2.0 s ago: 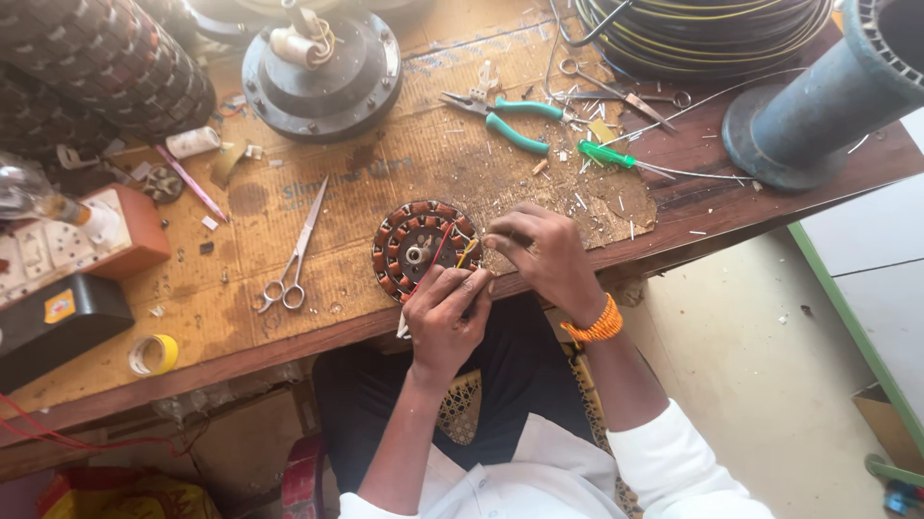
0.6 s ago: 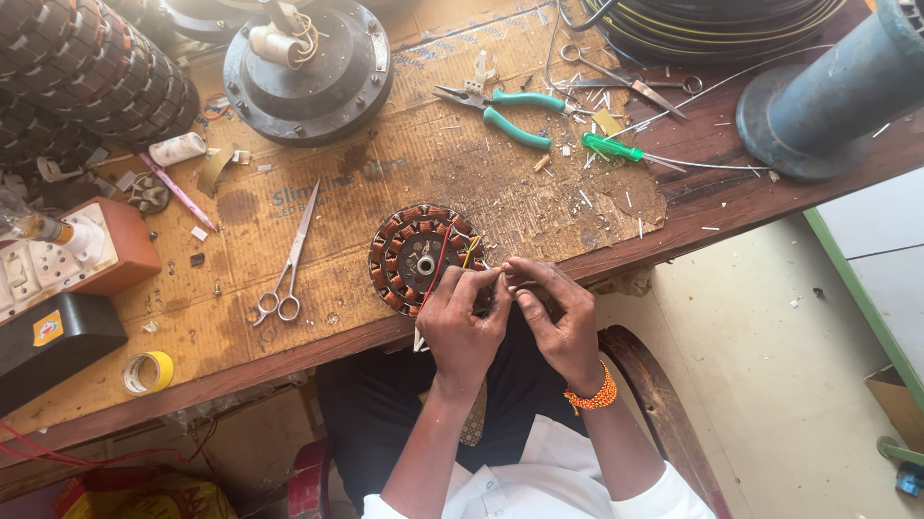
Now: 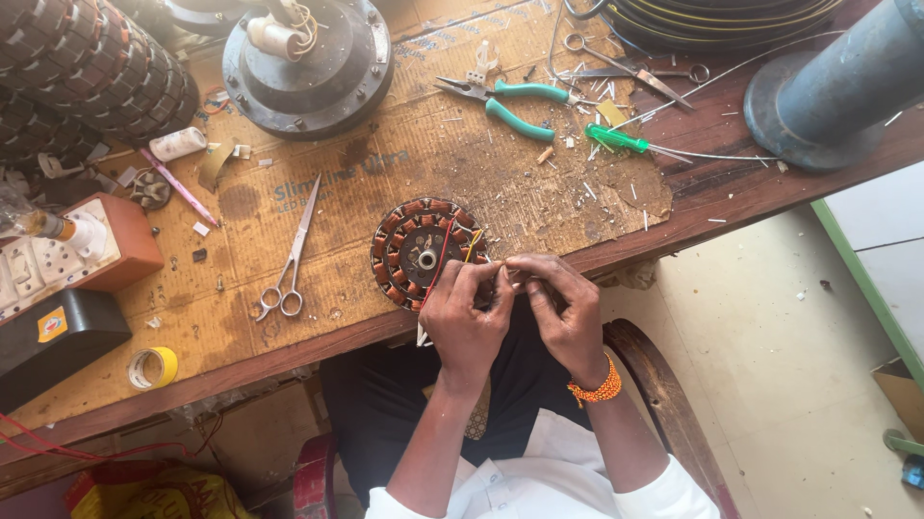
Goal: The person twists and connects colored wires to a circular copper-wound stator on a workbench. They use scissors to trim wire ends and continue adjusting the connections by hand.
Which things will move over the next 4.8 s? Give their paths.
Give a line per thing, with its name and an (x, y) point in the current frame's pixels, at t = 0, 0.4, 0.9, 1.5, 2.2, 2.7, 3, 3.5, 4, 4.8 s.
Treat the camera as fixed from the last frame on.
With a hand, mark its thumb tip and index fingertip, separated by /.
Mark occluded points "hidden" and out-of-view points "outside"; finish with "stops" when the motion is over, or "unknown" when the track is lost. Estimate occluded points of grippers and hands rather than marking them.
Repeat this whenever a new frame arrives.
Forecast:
right hand: (529, 281)/(516, 261) (530, 270)/(516, 248) (529, 283)/(515, 257) (515, 271)/(508, 251) (525, 270)/(517, 261) (504, 268)/(506, 255) (516, 272)/(515, 267) (509, 276)/(505, 262) (516, 273)/(512, 273) (514, 269)/(514, 259)

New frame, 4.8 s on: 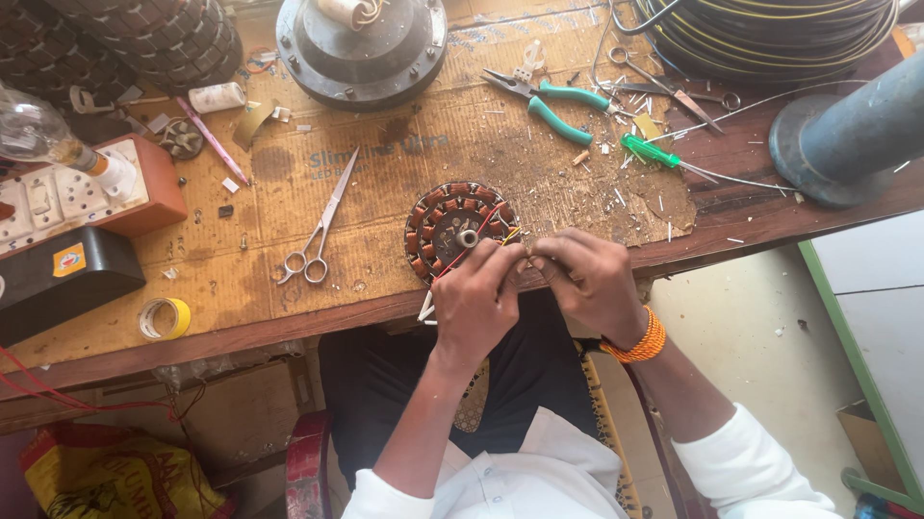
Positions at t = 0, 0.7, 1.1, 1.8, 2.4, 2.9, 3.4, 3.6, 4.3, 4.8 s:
large dark steel scissors: (677, 95) (677, 95) (677, 95) (677, 95) (677, 95) (677, 95) (677, 95) (677, 95) (678, 99) (810, 107)
left hand: (515, 266)/(519, 251) (517, 261)/(518, 251) (512, 271)/(521, 247) (526, 273)/(525, 258) (519, 270)/(522, 256) (528, 274)/(527, 265) (533, 281)/(539, 255) (537, 281)/(539, 257) (538, 277)/(536, 268) (528, 256)/(531, 249)
right hand: (539, 256)/(540, 245) (542, 266)/(534, 250) (539, 257)/(539, 277) (554, 265)/(540, 248) (554, 275)/(540, 257) (549, 272)/(546, 261) (554, 276)/(554, 270) (560, 265)/(562, 280) (719, 96)/(688, 69) (795, 133)/(835, 93)

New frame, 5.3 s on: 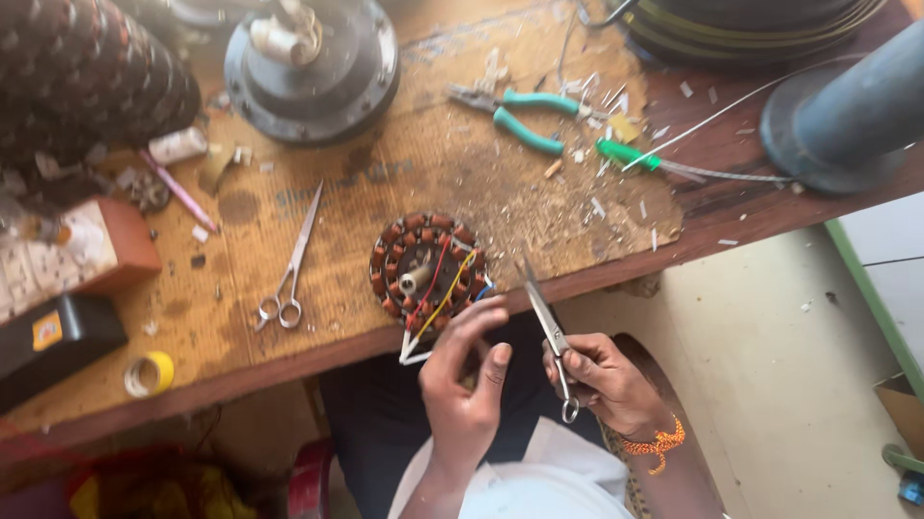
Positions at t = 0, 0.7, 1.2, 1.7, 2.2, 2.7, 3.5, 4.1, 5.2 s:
large dark steel scissors: (553, 334) (537, 365) (598, 358) (523, 328) (520, 326) (520, 329) (517, 327) (525, 333) (531, 316)
left hand: (511, 342)/(496, 303) (524, 352)/(526, 334) (494, 304)/(488, 282) (492, 299)/(489, 283) (493, 303)/(488, 286) (491, 303)/(485, 288) (482, 296)/(477, 285) (485, 298)/(480, 287) (485, 275)/(478, 262)
right hand: (571, 358)/(553, 375) (579, 403)/(552, 370) (583, 450)/(569, 409) (516, 394)/(537, 327) (520, 397)/(526, 335) (525, 401)/(527, 341) (526, 386)/(536, 332) (533, 394)/(542, 350) (536, 397)/(538, 317)

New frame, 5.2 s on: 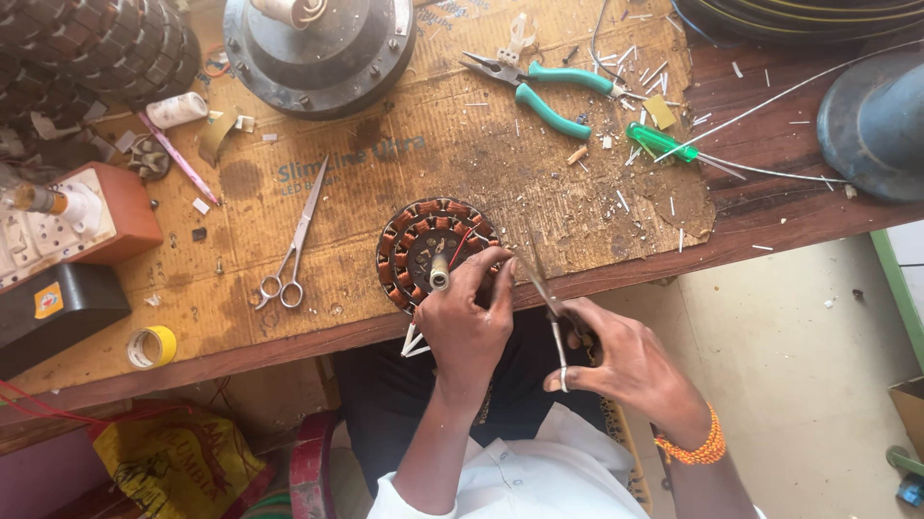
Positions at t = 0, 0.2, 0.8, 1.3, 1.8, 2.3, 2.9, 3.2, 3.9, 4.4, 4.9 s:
copper-wound stator with colored lead wires: (437, 257) (439, 256) (438, 257) (438, 259) (437, 256) (438, 256) (435, 253) (437, 254) (436, 262) (422, 262) (419, 261)
large dark steel scissors: (552, 307) (541, 304) (534, 293) (533, 332) (526, 299) (529, 300) (551, 296) (609, 288) (615, 273) (524, 245) (509, 244)
left hand: (506, 265)/(499, 252) (501, 263)/(495, 250) (498, 258)/(491, 245) (497, 253)/(493, 245) (497, 261)/(490, 246) (494, 266)/(490, 249) (496, 267)/(495, 255) (503, 271)/(500, 260) (472, 248)/(461, 218) (461, 246)/(460, 234) (459, 248)/(457, 238)
right hand: (548, 390)/(559, 306) (537, 391)/(551, 312) (536, 372)/(558, 302) (525, 407)/(534, 341) (521, 371)/(549, 306) (516, 370)/(548, 308) (544, 362)/(581, 338) (575, 361)/(599, 319) (597, 351)/(601, 285) (564, 315)/(551, 237) (550, 311)/(543, 237)

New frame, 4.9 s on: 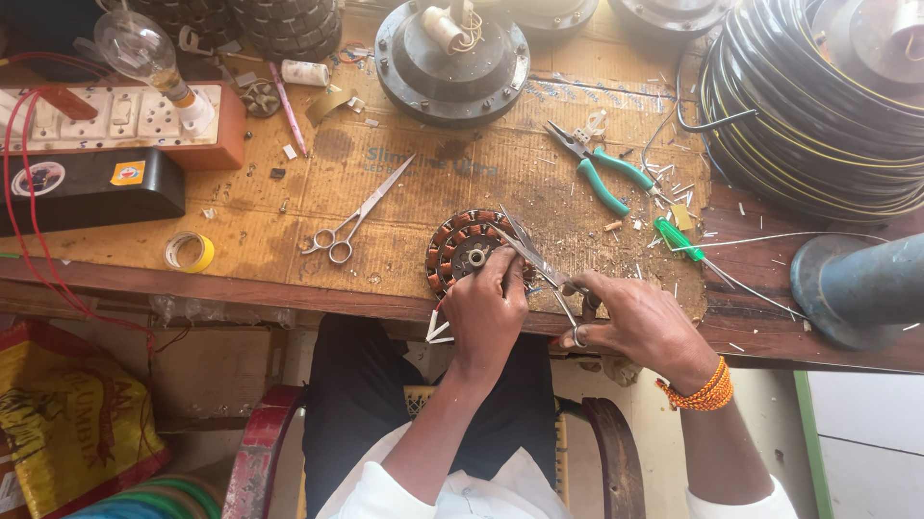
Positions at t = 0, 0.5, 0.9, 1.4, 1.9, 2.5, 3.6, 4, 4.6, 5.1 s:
copper-wound stator with colored lead wires: (478, 257) (479, 258) (473, 262) (485, 265) (483, 261) (491, 259) (495, 256) (495, 252) stops
large dark steel scissors: (549, 274) (606, 282) (715, 219) (735, 213) stops
left hand: (517, 257)/(516, 249) (519, 255)/(522, 237) (425, 342)/(424, 322) (431, 346)/(427, 328) (436, 320)/(429, 312) (422, 301)/(425, 295) (429, 293)/(424, 288) (429, 304)/(431, 314) (445, 297)/(441, 285) (390, 283)/(393, 286)
right hand: (566, 340)/(575, 279) (600, 318)/(617, 293) (724, 273)/(750, 256) (656, 342)/(653, 315) (448, 325)/(439, 297) (444, 296)/(442, 287) (448, 294)/(450, 283) (446, 297)/(447, 288) (457, 301)/(459, 291) (453, 305)/(458, 292)

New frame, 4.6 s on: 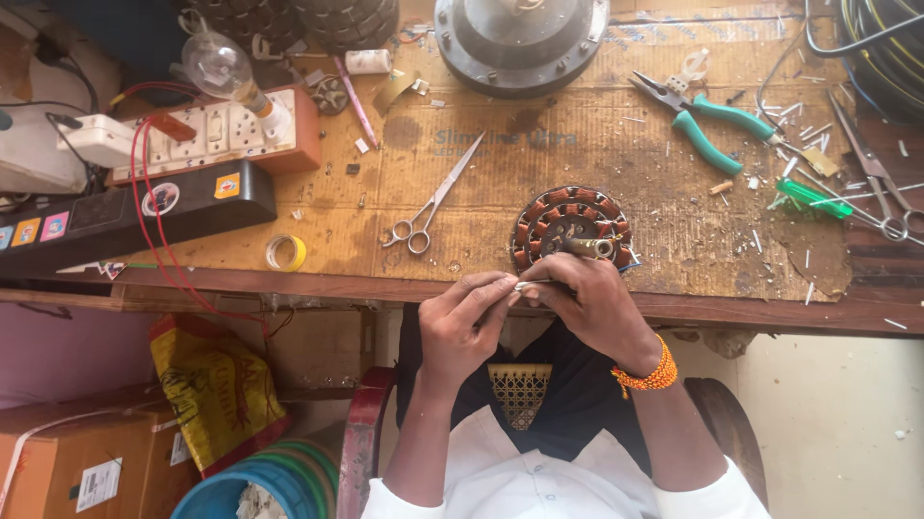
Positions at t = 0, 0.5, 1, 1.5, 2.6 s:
left hand: (515, 288)/(511, 276) (458, 272)/(462, 274) (519, 288)/(516, 278) (506, 298)/(508, 302) (504, 276)/(511, 293)

